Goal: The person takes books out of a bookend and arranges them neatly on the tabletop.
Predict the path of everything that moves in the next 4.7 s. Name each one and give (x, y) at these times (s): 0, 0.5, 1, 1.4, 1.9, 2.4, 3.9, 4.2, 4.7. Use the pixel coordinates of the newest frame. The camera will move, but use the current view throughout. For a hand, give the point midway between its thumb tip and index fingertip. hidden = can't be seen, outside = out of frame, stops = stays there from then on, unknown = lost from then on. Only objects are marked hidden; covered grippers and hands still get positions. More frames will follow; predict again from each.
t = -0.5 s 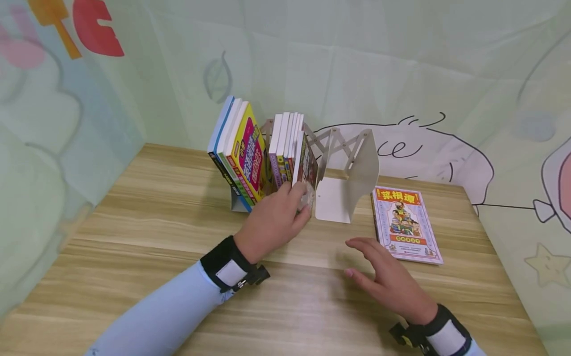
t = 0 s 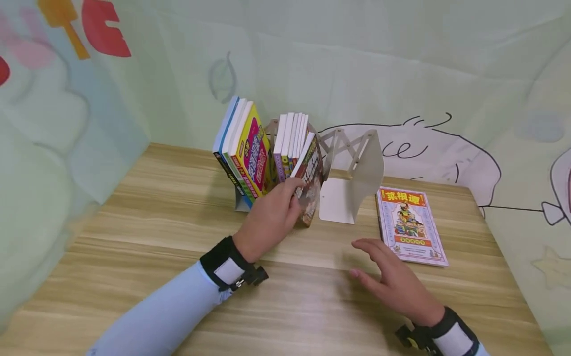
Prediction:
dark red Sherlock Holmes book: (307, 178) (304, 182) (316, 203) (336, 237) (350, 254) (351, 258) (420, 220) (436, 212) (424, 220)
left hand: (290, 192) (281, 196) (284, 220) (299, 251) (304, 273) (303, 275) (295, 250) stops
right hand: (339, 255) (343, 253) (352, 243) (352, 240) (347, 251) (350, 261) (420, 239) (444, 229) (439, 228)

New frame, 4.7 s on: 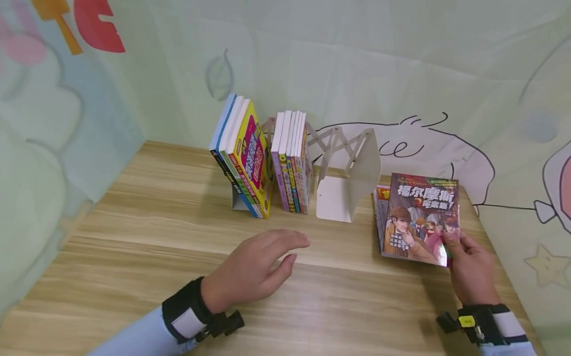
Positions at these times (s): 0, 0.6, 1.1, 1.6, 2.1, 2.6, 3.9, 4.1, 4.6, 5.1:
dark red Sherlock Holmes book: (421, 219) (412, 224) stops
left hand: (292, 249) (290, 253) (289, 258) (289, 261) (289, 261) (290, 256) (288, 249) (289, 247) (289, 245) (292, 215)
right hand: (435, 227) (426, 227) (422, 230) (420, 230) (416, 231) (395, 232) (335, 251) (334, 251) (335, 254) (338, 256)

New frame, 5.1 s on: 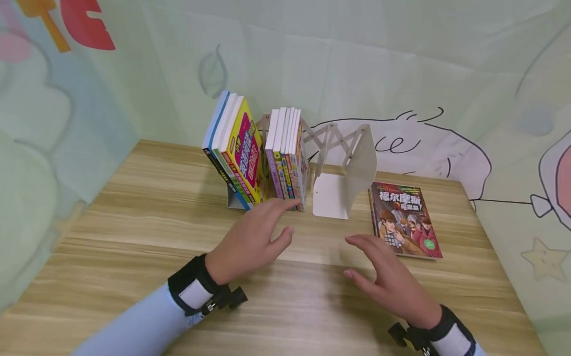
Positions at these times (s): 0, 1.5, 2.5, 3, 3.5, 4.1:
white book with magenta title banner: (298, 161) (298, 161) (299, 162) (300, 167) (301, 170) (295, 179)
left hand: (288, 213) (291, 169) (286, 185) (284, 193) (281, 192) (268, 210)

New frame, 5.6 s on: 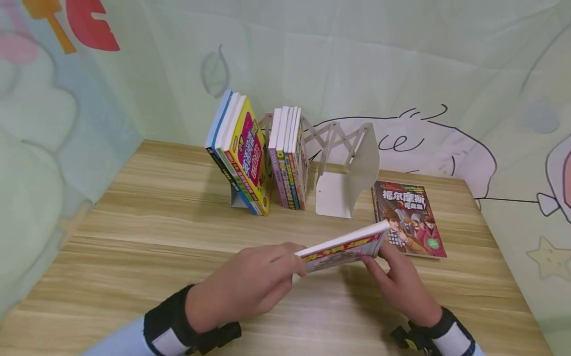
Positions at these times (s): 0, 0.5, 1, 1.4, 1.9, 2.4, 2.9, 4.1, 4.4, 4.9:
white book with magenta title banner: (343, 250) (338, 248) (339, 236) (369, 214) (409, 196) (431, 197) (418, 213) (411, 217) stops
left hand: (286, 273) (285, 260) (292, 245) (288, 240) (288, 245) (286, 249) stops
right hand: (348, 249) (348, 255) (358, 251) (383, 237) (417, 223) (439, 220) (434, 229) (425, 227) (423, 229) (407, 230)

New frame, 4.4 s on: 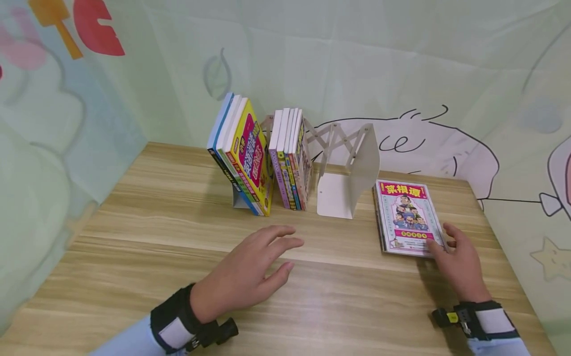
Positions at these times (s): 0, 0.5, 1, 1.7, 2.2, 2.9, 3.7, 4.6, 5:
left hand: (287, 252) (288, 252) (287, 249) (286, 246) (285, 244) (281, 202) (292, 184) (294, 192) (300, 199)
right hand: (424, 230) (408, 230) (379, 228) (340, 245) (331, 253) (333, 257) (333, 261) stops

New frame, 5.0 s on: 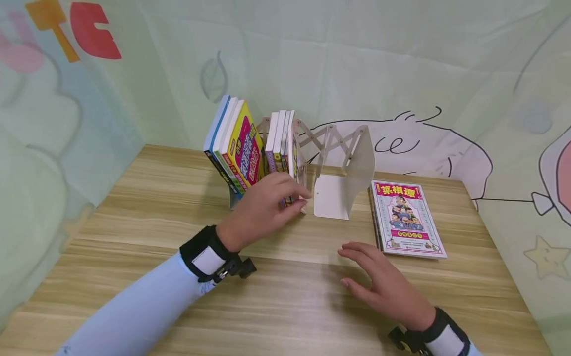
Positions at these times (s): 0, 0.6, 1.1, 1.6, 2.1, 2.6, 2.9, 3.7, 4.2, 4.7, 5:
beige book with blue title banner: (293, 162) (294, 163) (298, 174) (299, 173) (293, 172) (297, 174) (303, 190) (340, 251) (344, 229) (406, 195) (419, 195)
left hand: (296, 199) (292, 191) (295, 200) (277, 186) (264, 188) (250, 202) (255, 218) (293, 263) (286, 229) stops
right hand: (328, 265) (327, 266) (327, 267) (328, 266) (334, 260) (335, 257) (340, 250) (349, 250) (364, 243) (416, 217) (432, 215)

